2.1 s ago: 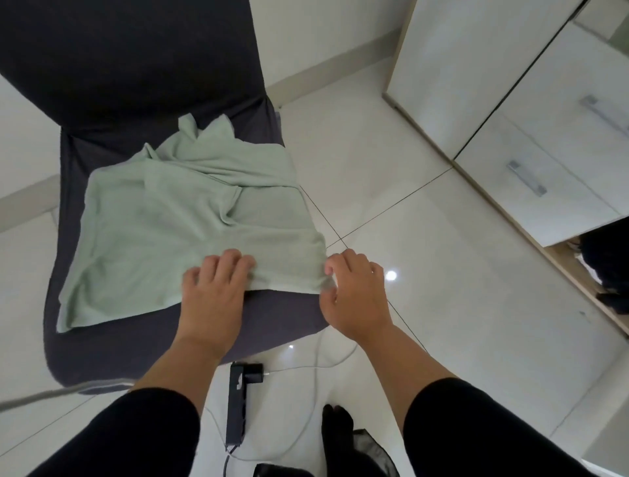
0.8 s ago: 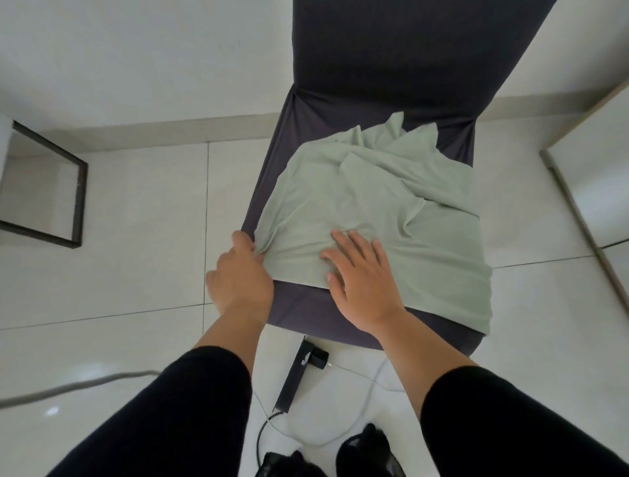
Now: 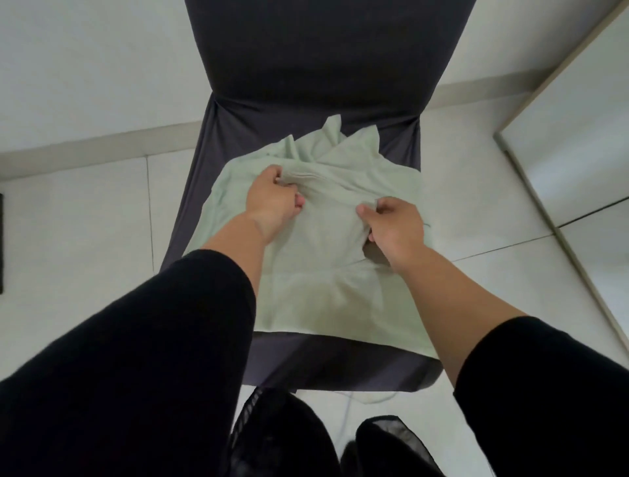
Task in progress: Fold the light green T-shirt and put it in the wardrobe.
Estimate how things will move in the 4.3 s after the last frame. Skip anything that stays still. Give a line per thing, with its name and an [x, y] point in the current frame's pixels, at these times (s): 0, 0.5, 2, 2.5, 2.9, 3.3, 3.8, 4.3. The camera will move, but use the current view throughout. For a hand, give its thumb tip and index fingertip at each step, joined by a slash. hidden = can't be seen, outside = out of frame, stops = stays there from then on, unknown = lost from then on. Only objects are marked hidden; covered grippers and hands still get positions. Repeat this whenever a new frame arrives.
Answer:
light green T-shirt: [319, 241] [314, 240] [341, 226] [325, 255] [314, 260] [311, 265] [308, 262] [321, 257]
left hand: [290, 189]/[297, 177] [234, 279]/[254, 275] [287, 81]/[290, 75] [285, 159]/[280, 175] [261, 172]/[265, 187] [270, 222]/[281, 203] [254, 201]/[271, 180] [218, 213]/[207, 192]
right hand: [359, 205]/[369, 221] [348, 301]/[341, 288] [386, 89]/[390, 111] [366, 156]/[371, 183] [366, 178]/[363, 196] [366, 218]/[355, 187] [362, 208]/[358, 184] [280, 291]/[279, 260]

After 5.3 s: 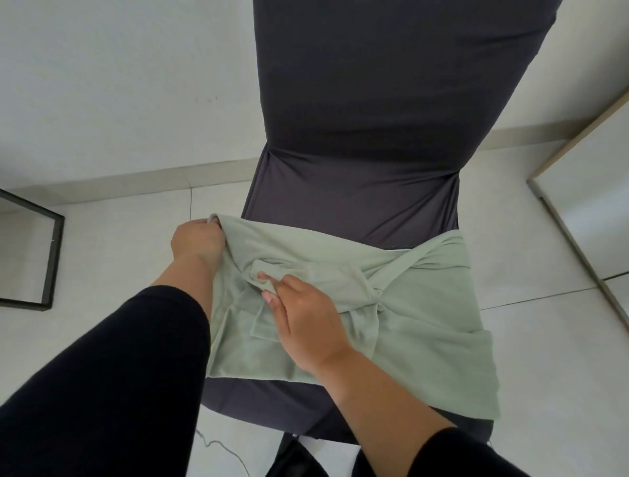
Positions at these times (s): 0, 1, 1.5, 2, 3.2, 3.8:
light green T-shirt: [349, 310] [335, 313] [350, 314] [354, 316] [343, 310] [334, 273]
left hand: [209, 216]/[222, 234] [410, 265]/[411, 257] [427, 299]/[431, 304] [339, 324]/[331, 296] [253, 223]/[250, 244] [205, 196]/[220, 207]
right hand: [268, 289]/[260, 272] [468, 249]/[453, 239] [525, 312]/[510, 309] [422, 315]/[413, 296] [366, 257]/[344, 240] [356, 195]/[352, 199]

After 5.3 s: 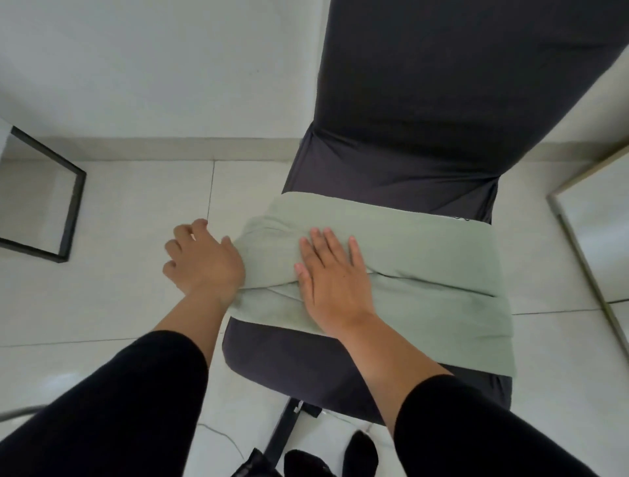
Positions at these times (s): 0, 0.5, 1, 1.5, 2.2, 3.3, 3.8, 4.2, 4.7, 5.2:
light green T-shirt: [378, 280] [371, 277] [396, 267] [434, 269] [423, 263] [445, 270] [386, 267] [337, 265] [320, 266] [338, 268]
left hand: [221, 238]/[203, 223] [446, 291]/[449, 275] [516, 293]/[509, 286] [527, 301]/[526, 303] [536, 308]/[537, 300] outside/[566, 245] unknown
right hand: [300, 264]/[301, 233] [505, 312]/[493, 284] [481, 309]/[475, 297] [511, 322]/[523, 319] [501, 321]/[498, 309] [622, 269]/[591, 251] unknown

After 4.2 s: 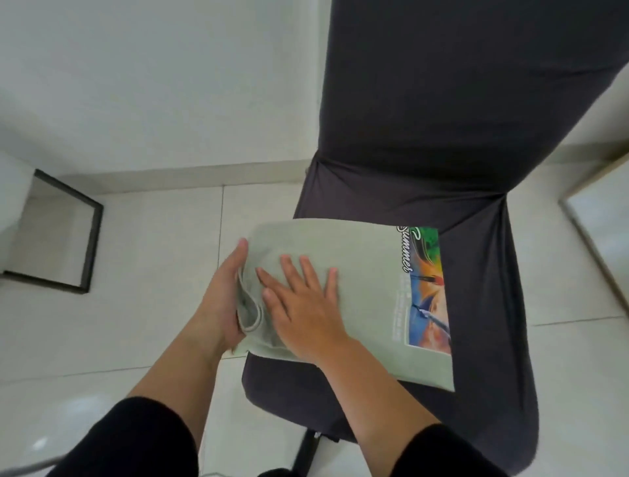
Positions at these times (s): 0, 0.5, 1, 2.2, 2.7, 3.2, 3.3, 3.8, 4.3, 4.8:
light green T-shirt: [349, 295] [334, 295] [351, 296] hidden hidden hidden hidden hidden hidden hidden
right hand: [258, 288]/[259, 263] [319, 271]/[317, 250] [402, 288]/[421, 267] unknown

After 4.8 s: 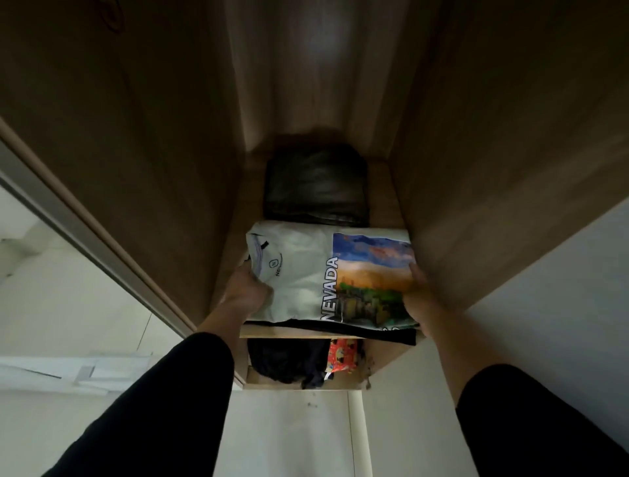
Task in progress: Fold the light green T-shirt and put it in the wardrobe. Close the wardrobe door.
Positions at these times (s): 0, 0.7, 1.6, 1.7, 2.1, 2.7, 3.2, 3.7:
light green T-shirt: [332, 275] [332, 282] outside outside outside outside hidden hidden
left hand: [270, 289]/[268, 272] [253, 280]/[239, 272] unknown
right hand: [407, 274]/[401, 261] [394, 334]/[396, 306] unknown

